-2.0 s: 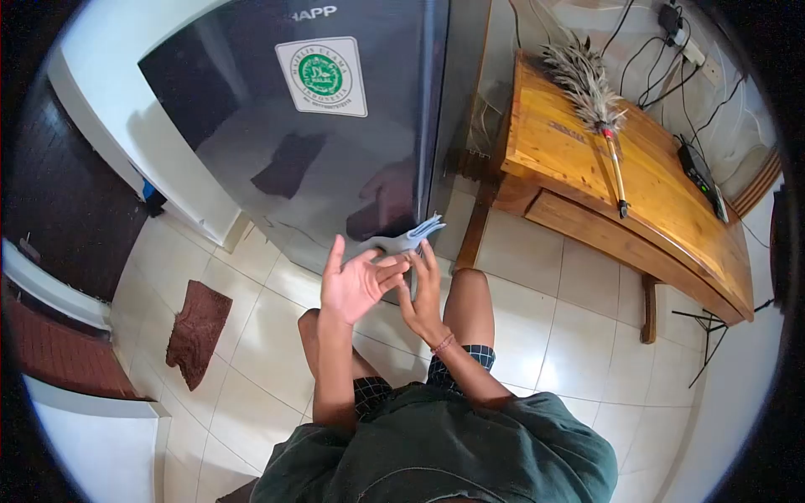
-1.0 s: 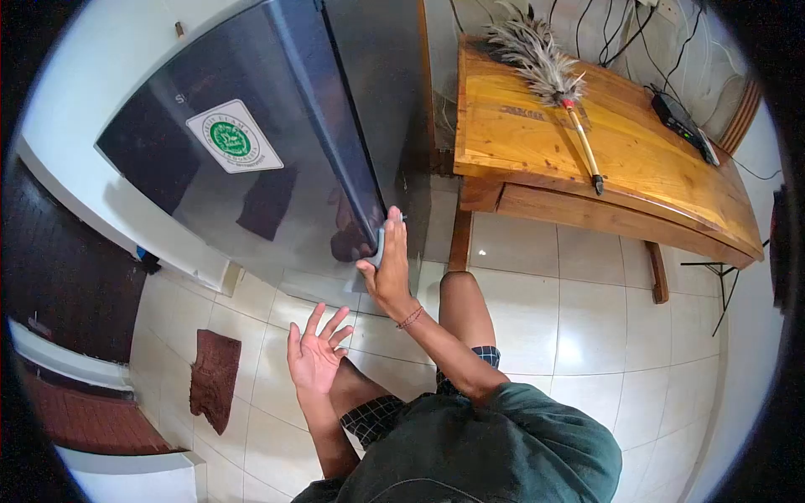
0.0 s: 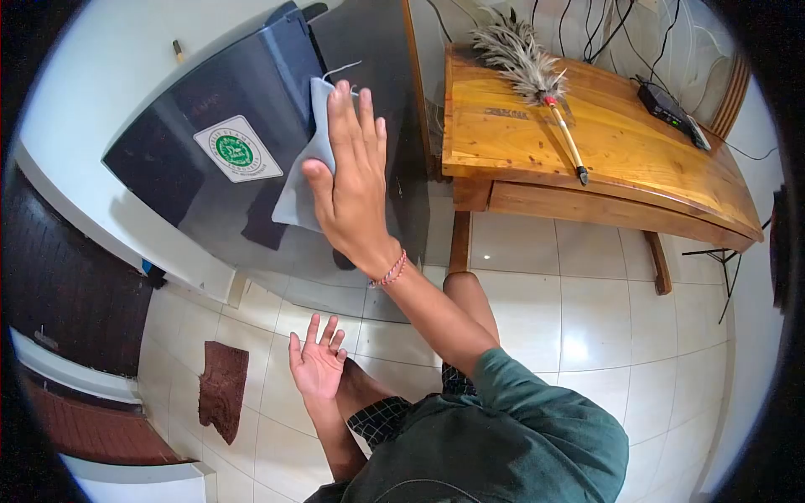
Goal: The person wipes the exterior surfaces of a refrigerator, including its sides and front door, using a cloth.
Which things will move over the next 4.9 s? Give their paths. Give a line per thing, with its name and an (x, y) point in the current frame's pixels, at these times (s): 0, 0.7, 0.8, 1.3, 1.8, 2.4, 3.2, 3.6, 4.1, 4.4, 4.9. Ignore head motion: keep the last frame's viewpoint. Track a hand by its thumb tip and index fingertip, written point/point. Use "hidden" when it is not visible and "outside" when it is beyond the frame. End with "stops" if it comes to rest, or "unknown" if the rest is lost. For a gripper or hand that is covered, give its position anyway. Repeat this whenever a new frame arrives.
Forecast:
gray cleaning cloth: (314, 157) (367, 213) (378, 237) (363, 219) (284, 137) (249, 25) (154, 43) (123, 96) (94, 139) (94, 147) (54, 205)
left hand: (290, 334)/(315, 314) (302, 326)/(327, 310) (300, 327)/(325, 311) (301, 334)/(323, 319) (253, 294)/(277, 282) (140, 265)/(153, 224) unknown
right hand: (308, 168)/(337, 100) (359, 235)/(359, 192) (373, 260)/(370, 223) (355, 240)/(360, 195) (290, 163)/(269, 91) (283, 41)/(213, 27) (171, 53)/(140, 40) (133, 113)/(115, 86) (103, 146)/(89, 131) (96, 157)/(88, 149) (51, 188)/(59, 192)

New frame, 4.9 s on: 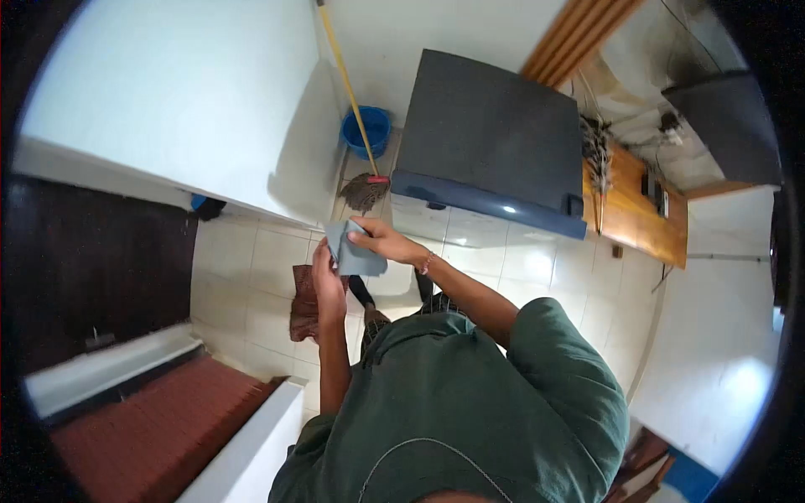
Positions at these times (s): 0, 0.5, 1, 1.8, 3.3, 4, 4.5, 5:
gray cleaning cloth: (355, 249) (344, 250) (367, 259) (398, 170) (406, 107) (411, 100) (410, 94) (409, 82)
left hand: (321, 248)/(330, 235) (338, 245)/(333, 249) (340, 243)/(341, 230) (398, 184)/(399, 154) (393, 109)/(410, 93) (403, 113)/(415, 92) (398, 99)/(414, 86) (392, 86)/(416, 64)
right hand: (350, 236)/(341, 230) (345, 244)/(348, 240) (372, 260)/(376, 250) (416, 200)/(424, 181) (402, 203)/(416, 189) (383, 194)/(385, 188) stops

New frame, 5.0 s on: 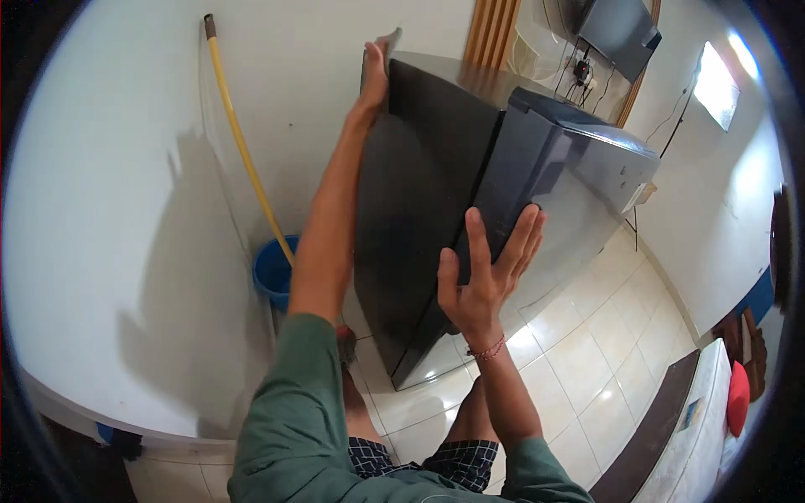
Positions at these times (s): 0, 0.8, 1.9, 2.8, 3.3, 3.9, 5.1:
gray cleaning cloth: (385, 53) (398, 150) (363, 177) (362, 162) (369, 304) (375, 273) (438, 250)
left hand: (368, 47)/(382, 38) (405, 157)/(396, 123) (363, 151)/(366, 138) (346, 159)/(352, 150) (360, 295)/(364, 292) (365, 274)/(374, 264) (435, 310)/(425, 234)
right hand: (451, 247)/(462, 209) (455, 265)/(505, 214) (464, 256)/(503, 209) (461, 261)/(508, 214) (458, 259)/(509, 215) (463, 255)/(503, 212) (516, 309)/(505, 229)

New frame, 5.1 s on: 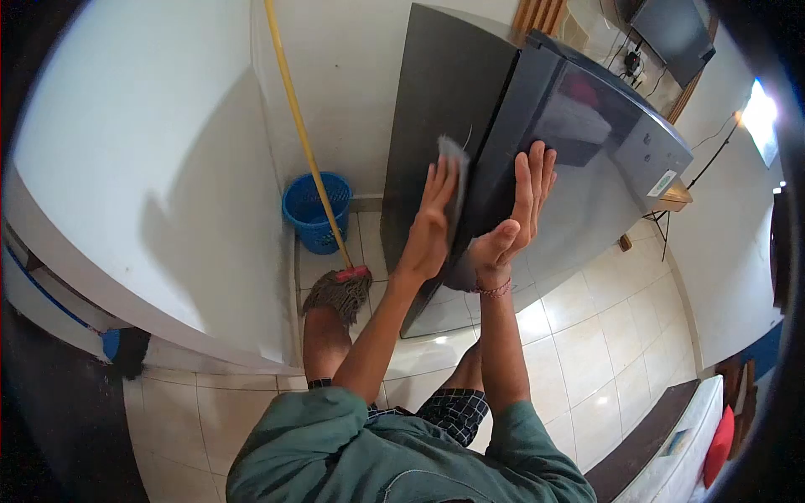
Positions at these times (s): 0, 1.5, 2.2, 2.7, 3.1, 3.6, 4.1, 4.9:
gray cleaning cloth: (455, 170) hidden (443, 186) (458, 96) (410, 251) (424, 236) (393, 275) (420, 166)

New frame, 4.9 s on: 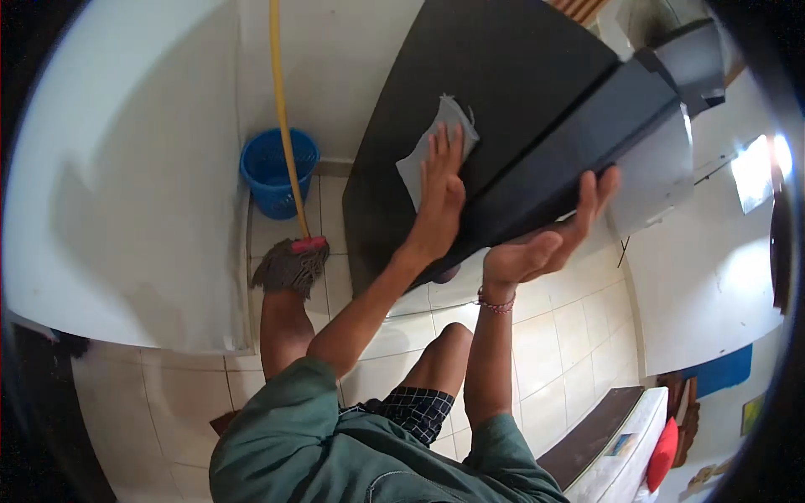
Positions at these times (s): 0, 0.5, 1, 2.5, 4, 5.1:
gray cleaning cloth: (436, 148) (715, 106) (671, 160) (508, 245) (605, 181) (579, 206)
left hand: (454, 180)/(451, 130) (709, 259)/(704, 88) (632, 311)/(650, 133) (496, 331)/(510, 240) (602, 206)/(622, 124) (574, 234)/(574, 146)
right hand: (566, 242)/(591, 171) (592, 298)/(615, 204) (615, 310)/(635, 230) (608, 328)/(630, 230) (606, 290)/(618, 235) (611, 303)/(622, 238)

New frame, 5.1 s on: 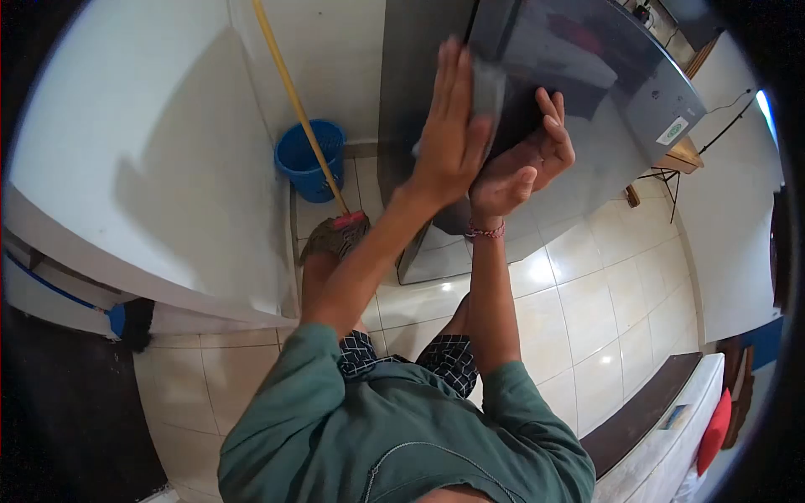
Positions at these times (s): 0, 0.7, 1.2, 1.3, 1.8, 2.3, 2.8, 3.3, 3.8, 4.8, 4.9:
gray cleaning cloth: (483, 94) (416, 232) (425, 206) (418, 223) (407, 261) (406, 275) (417, 241) (463, 127) (544, 4) (515, 28) (504, 14)
left hand: (485, 117)/(461, 51) (411, 218)/(401, 201) (418, 195)/(405, 172) (413, 213)/(402, 195) (402, 241)/(394, 235) (394, 253)/(392, 258) (419, 235)/(409, 211) (450, 197)/(451, 93) (571, 82)/outside (498, 51)/outside (490, 53)/outside
right hand: (539, 168)/(550, 115) (526, 176)/(539, 121) (521, 171)/(536, 119) (531, 178)/(552, 121) (552, 158)/(545, 112) (524, 143)/(517, 100) (509, 151)/(521, 111) (517, 159)/(525, 114) (513, 154)/(522, 111) (547, 64)/(558, 25) (543, 51)/(559, 9)

